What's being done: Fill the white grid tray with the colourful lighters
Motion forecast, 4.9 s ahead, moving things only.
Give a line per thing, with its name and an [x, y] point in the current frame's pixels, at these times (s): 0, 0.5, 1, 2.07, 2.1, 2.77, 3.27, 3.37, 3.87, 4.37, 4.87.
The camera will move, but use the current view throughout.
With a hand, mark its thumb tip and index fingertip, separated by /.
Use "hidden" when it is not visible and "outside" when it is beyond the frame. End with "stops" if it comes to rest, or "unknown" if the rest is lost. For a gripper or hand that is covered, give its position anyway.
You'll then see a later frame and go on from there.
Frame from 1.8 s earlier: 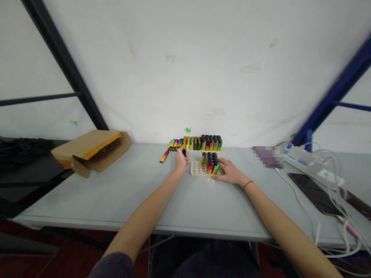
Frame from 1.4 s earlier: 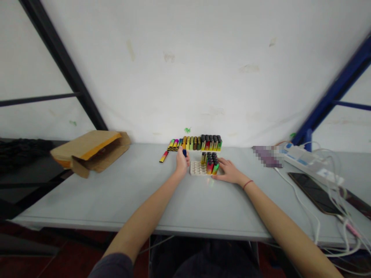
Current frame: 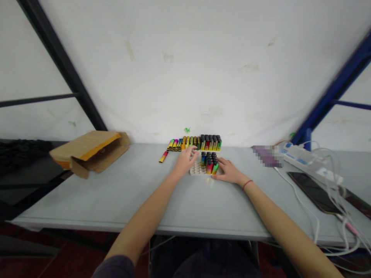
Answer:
red and yellow lighter: [163, 157] [166, 154] [180, 151] [185, 155] [185, 155] [185, 155] [199, 159] [202, 161] stops
left hand: [198, 154]/[198, 151] [170, 154]/[166, 156] [176, 141]/[182, 148] [183, 147]/[185, 154] [183, 147]/[185, 153] [183, 146]/[185, 154] [201, 152]/[201, 152] [203, 155]/[203, 155] [205, 159]/[205, 157] [173, 148]/[175, 142] [181, 151]/[180, 141]

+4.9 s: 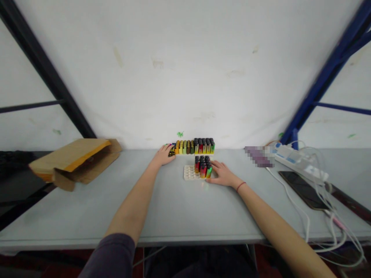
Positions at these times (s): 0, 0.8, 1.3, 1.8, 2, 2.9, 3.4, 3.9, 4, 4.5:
green and yellow lighter: hidden hidden hidden [163, 158] [167, 163] [181, 164] [181, 164] [183, 160] stops
purple and yellow lighter: [169, 146] [167, 148] [163, 150] [159, 155] [164, 161] [175, 165] [176, 164] hidden hidden hidden
silver and yellow lighter: hidden [155, 151] [152, 152] [150, 156] [152, 162] [162, 163] stops
green and yellow lighter: hidden hidden hidden [160, 150] [160, 152] [156, 158] [159, 163] stops
left hand: [175, 155]/[174, 145] [172, 156]/[169, 148] [168, 156]/[167, 150] [163, 161]/[164, 156] [165, 168]/[167, 161] [157, 162]/[160, 160] [179, 170]/[181, 162] [185, 160]/[182, 160] [184, 160]/[182, 161] [180, 148]/[181, 155]

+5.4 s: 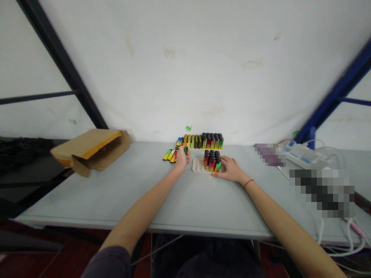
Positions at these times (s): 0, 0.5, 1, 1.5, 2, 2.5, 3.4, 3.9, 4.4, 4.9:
green and yellow lighter: [186, 151] [187, 153] [198, 153] [206, 162] stops
purple and yellow lighter: hidden hidden [182, 157] [182, 157] [183, 155] [185, 156] [188, 152] [186, 153] [187, 154] [194, 156]
left hand: [184, 144]/[186, 153] [184, 147]/[187, 154] [201, 150]/[201, 152] [208, 163]/[208, 159] [185, 153]/[185, 155] [188, 156]/[184, 155] [185, 140]/[191, 149] [184, 146]/[186, 154] [184, 147]/[187, 155] unknown

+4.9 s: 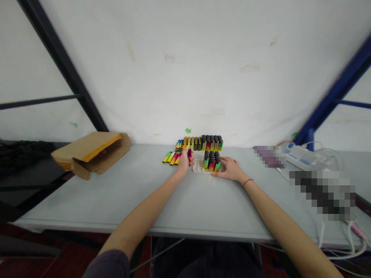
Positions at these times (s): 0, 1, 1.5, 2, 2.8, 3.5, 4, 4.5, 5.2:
purple and yellow lighter: [192, 158] [208, 163] [209, 167] stops
pink and yellow lighter: [178, 160] [178, 160] [183, 157] [187, 154] [186, 157] [186, 157] [193, 153] [199, 158] [201, 158]

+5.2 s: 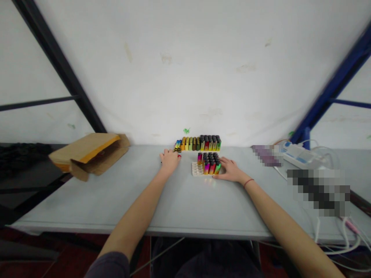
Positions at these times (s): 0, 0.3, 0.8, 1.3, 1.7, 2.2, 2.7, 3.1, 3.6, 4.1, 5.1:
red and yellow lighter: [177, 156] [185, 158] [183, 154] [184, 155] [184, 156] [184, 155] [184, 156] [193, 157] [200, 159] stops
silver and yellow lighter: [169, 158] [169, 158] [169, 158] [169, 158] [169, 158] [169, 158] [169, 158] [169, 158] [169, 158] [169, 158] [183, 152]
left hand: [180, 157]/[179, 159] [190, 158]/[187, 158] [182, 146]/[186, 152] [183, 145]/[186, 154] [183, 149]/[184, 156] [183, 147]/[185, 156] [183, 149]/[184, 156] [196, 150]/[196, 153] [202, 162]/[202, 157] [200, 158]/[202, 158] [186, 154]/[184, 156]

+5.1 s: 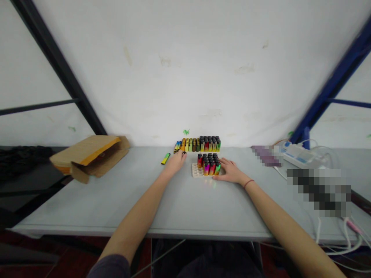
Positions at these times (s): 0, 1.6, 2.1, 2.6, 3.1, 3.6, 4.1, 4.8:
silver and yellow lighter: [183, 154] [180, 155] [179, 155] [186, 154] [192, 153] [201, 159] stops
green and yellow lighter: [166, 159] [166, 159] [166, 159] [166, 159] [166, 159] [166, 159] [163, 161] [175, 151]
left hand: [186, 156]/[184, 157] [176, 147]/[181, 157] [178, 149]/[181, 156] unknown

